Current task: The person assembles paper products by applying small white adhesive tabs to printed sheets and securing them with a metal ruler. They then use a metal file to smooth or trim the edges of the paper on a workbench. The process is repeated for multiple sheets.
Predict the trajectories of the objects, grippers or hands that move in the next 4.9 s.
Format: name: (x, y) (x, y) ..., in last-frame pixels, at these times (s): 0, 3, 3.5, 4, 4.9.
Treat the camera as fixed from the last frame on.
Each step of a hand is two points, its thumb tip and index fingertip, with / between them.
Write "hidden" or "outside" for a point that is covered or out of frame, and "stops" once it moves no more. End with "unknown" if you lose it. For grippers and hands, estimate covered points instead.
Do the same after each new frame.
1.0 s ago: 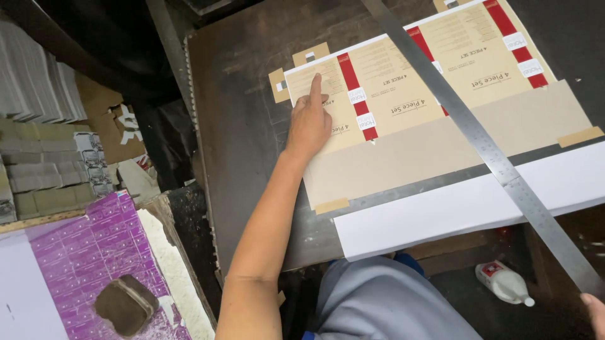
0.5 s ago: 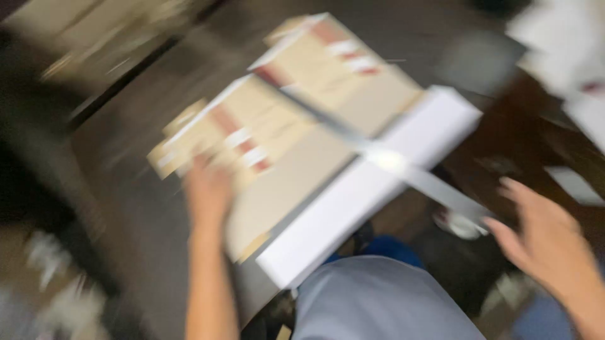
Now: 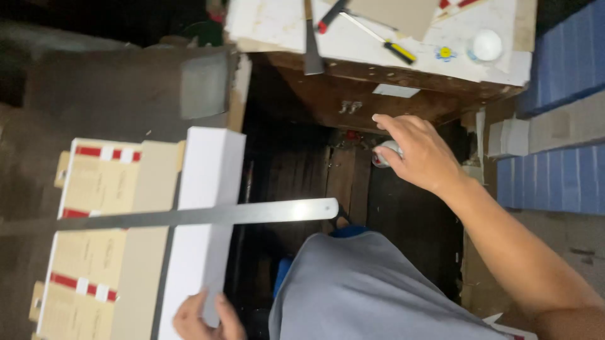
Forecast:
long steel ruler: (161, 218) (161, 218) (161, 218) (161, 218) (215, 185)
left hand: (218, 297)/(202, 292) (380, 255)/(376, 260) (371, 265)/(366, 268) (349, 281)/(344, 281) (326, 310)/(318, 306)

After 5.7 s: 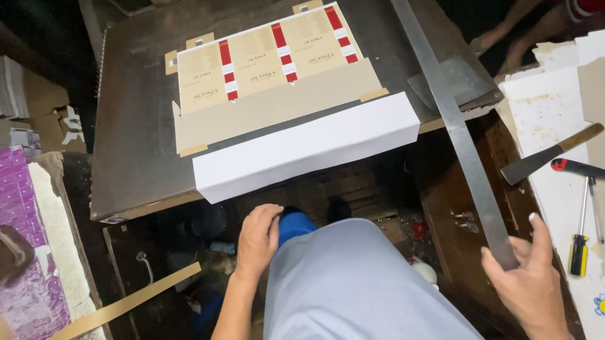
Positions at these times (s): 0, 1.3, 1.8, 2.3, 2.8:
long steel ruler: (450, 113) (420, 100) (422, 91) (441, 61) (441, 61)
left hand: (278, 218)/(281, 209) (273, 179)/(269, 158) (277, 176)/(268, 153) (299, 159)/(292, 140) (359, 179)/(360, 167)
right hand: (485, 252)/(539, 217) (452, 196)/(488, 155) (445, 187)/(485, 151) (549, 253)/outside (577, 325)/outside

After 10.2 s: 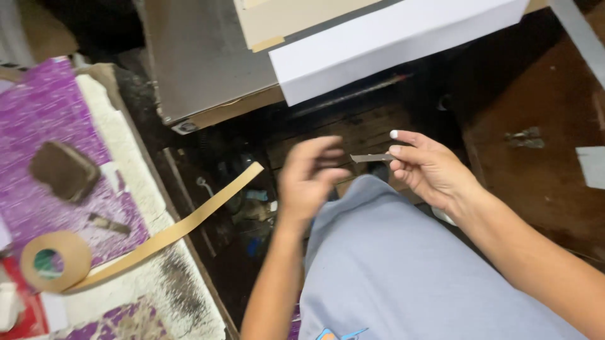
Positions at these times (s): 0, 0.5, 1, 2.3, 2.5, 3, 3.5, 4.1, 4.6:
left hand: (334, 169)/(324, 142) (347, 142)/(349, 136) (360, 160)/(357, 142) (371, 168)/(367, 142) (372, 170)/(369, 144) (374, 170)/(370, 141) (377, 171)/(377, 143) (378, 173)/(377, 144) (380, 169)/(377, 137)
right hand: (398, 146)/(393, 132) (390, 157)/(392, 125) (392, 161)/(395, 127) (381, 158)/(388, 112) (382, 159)/(387, 115) (384, 160)/(395, 112) (388, 159)/(400, 110) (388, 161)/(402, 111) (381, 155)/(403, 112)

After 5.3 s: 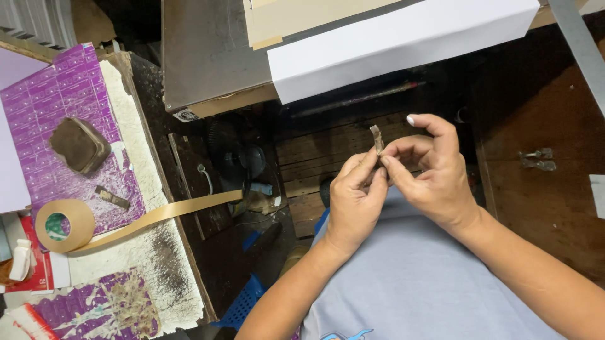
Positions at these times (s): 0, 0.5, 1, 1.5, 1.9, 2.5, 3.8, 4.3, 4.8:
thin narrow metal blade: (378, 144) (391, 147) (388, 151) (379, 146) hidden hidden (320, 162) (269, 149) (247, 131)
left hand: (384, 171)/(384, 141) (389, 174)/(392, 144) (390, 174)/(391, 145) (383, 171)/(381, 144) (389, 171)/(392, 155) (355, 189)/(349, 177) (330, 180)/(329, 170) (277, 160)/(281, 154) (261, 145)/(269, 143)
right hand: (387, 162)/(412, 118) (391, 159)/(420, 126) (409, 153)/(436, 116) (386, 160)/(412, 126) (404, 157)/(425, 147) (359, 170)/(359, 161) unknown

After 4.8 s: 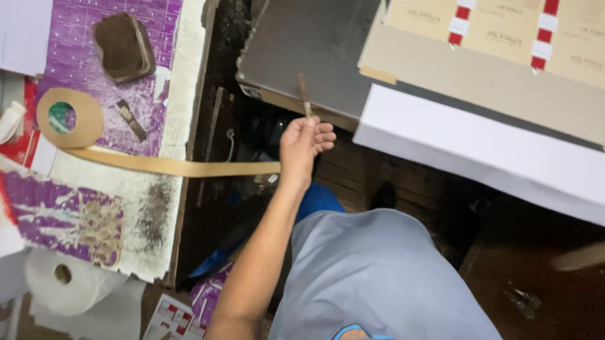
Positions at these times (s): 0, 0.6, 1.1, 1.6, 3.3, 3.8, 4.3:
thin narrow metal blade: (305, 97) (330, 102) (336, 95) (344, 96) hidden hidden hidden
flat gray metal file: hidden (354, 109) (347, 106) (351, 111) outside outside hidden
left hand: (311, 121)/(319, 123) (332, 118)/(338, 122) (335, 111)/(338, 123) (340, 114)/(342, 126) unknown

